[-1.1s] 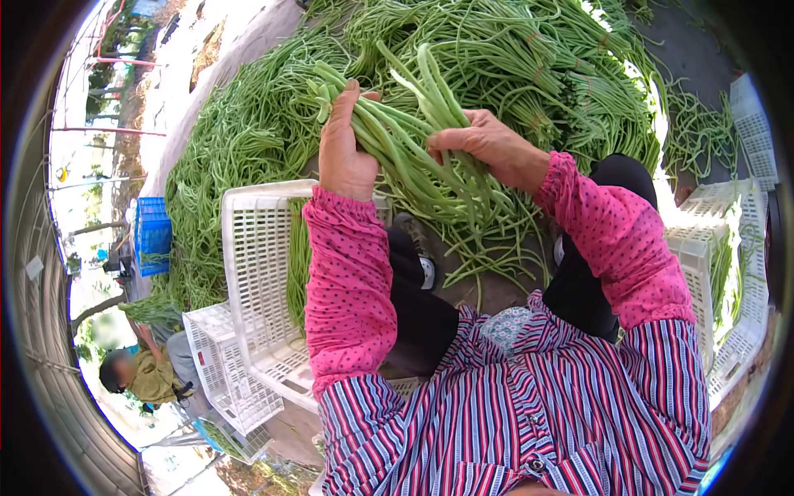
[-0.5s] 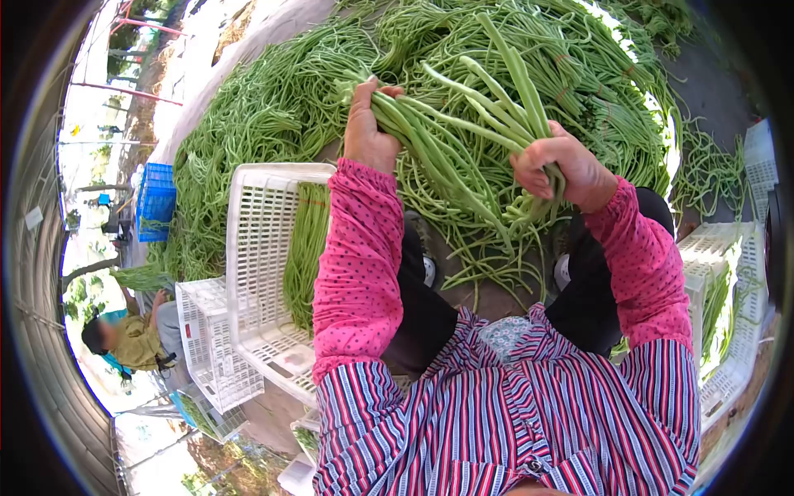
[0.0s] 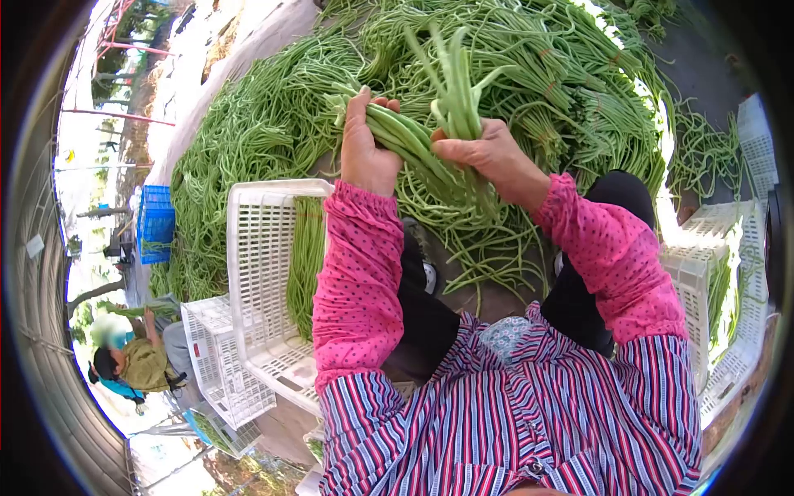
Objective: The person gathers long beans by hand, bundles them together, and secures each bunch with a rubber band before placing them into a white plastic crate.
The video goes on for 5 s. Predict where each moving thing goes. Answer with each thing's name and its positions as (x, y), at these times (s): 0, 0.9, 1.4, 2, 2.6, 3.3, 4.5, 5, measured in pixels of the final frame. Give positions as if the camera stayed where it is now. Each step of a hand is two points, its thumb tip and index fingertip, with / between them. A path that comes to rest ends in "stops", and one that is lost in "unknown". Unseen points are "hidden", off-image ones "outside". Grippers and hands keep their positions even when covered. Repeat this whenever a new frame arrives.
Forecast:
rubber-banded bunch of long beans: (412, 144) (408, 152) (409, 153) (406, 139) (378, 153) (429, 132) (442, 158) (448, 153)
loose handful of pale long beans: (465, 134) (488, 141) (475, 148) (470, 142) (508, 149) (486, 133) (479, 136) (497, 129)
left hand: (360, 91)/(367, 102) (338, 104)/(346, 115) (368, 93)/(374, 107) (344, 91)/(360, 100) (306, 107)/(316, 119) (393, 88)/(407, 82) (436, 107)/(433, 104) (435, 122)/(439, 104)
right hand: (443, 144)/(439, 137) (458, 139)/(455, 132) (448, 155)/(445, 154) (442, 154)/(438, 140) (481, 164)/(477, 158) (459, 140)/(455, 127) (454, 145)/(452, 135) (471, 128)/(465, 118)

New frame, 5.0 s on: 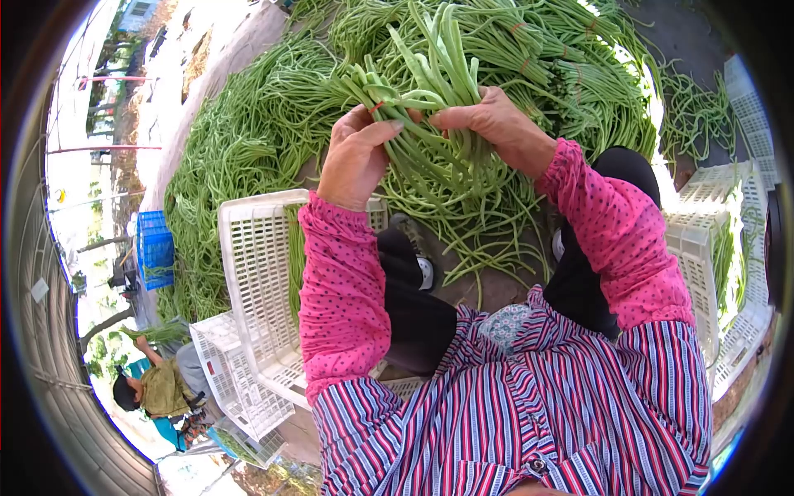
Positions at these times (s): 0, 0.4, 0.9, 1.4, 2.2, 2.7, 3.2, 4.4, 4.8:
rubber-banded bunch of long beans: (416, 151) (411, 154) (403, 153) (362, 172) (359, 186) (369, 183) (383, 179) (386, 203) (456, 190)
loose handful of pale long beans: (465, 118) (461, 135) (462, 147) (533, 134) (725, 88) (732, 201) (725, 245) hidden hidden
left hand: (397, 120)/(400, 101) (401, 113)/(399, 96) (373, 110)/(374, 94) (307, 127)/(309, 124) (299, 145)/(302, 141) unknown
right hand: (437, 122)/(430, 110) (434, 128)/(428, 125) (437, 152)/(434, 147) (518, 99)/(507, 99) unknown

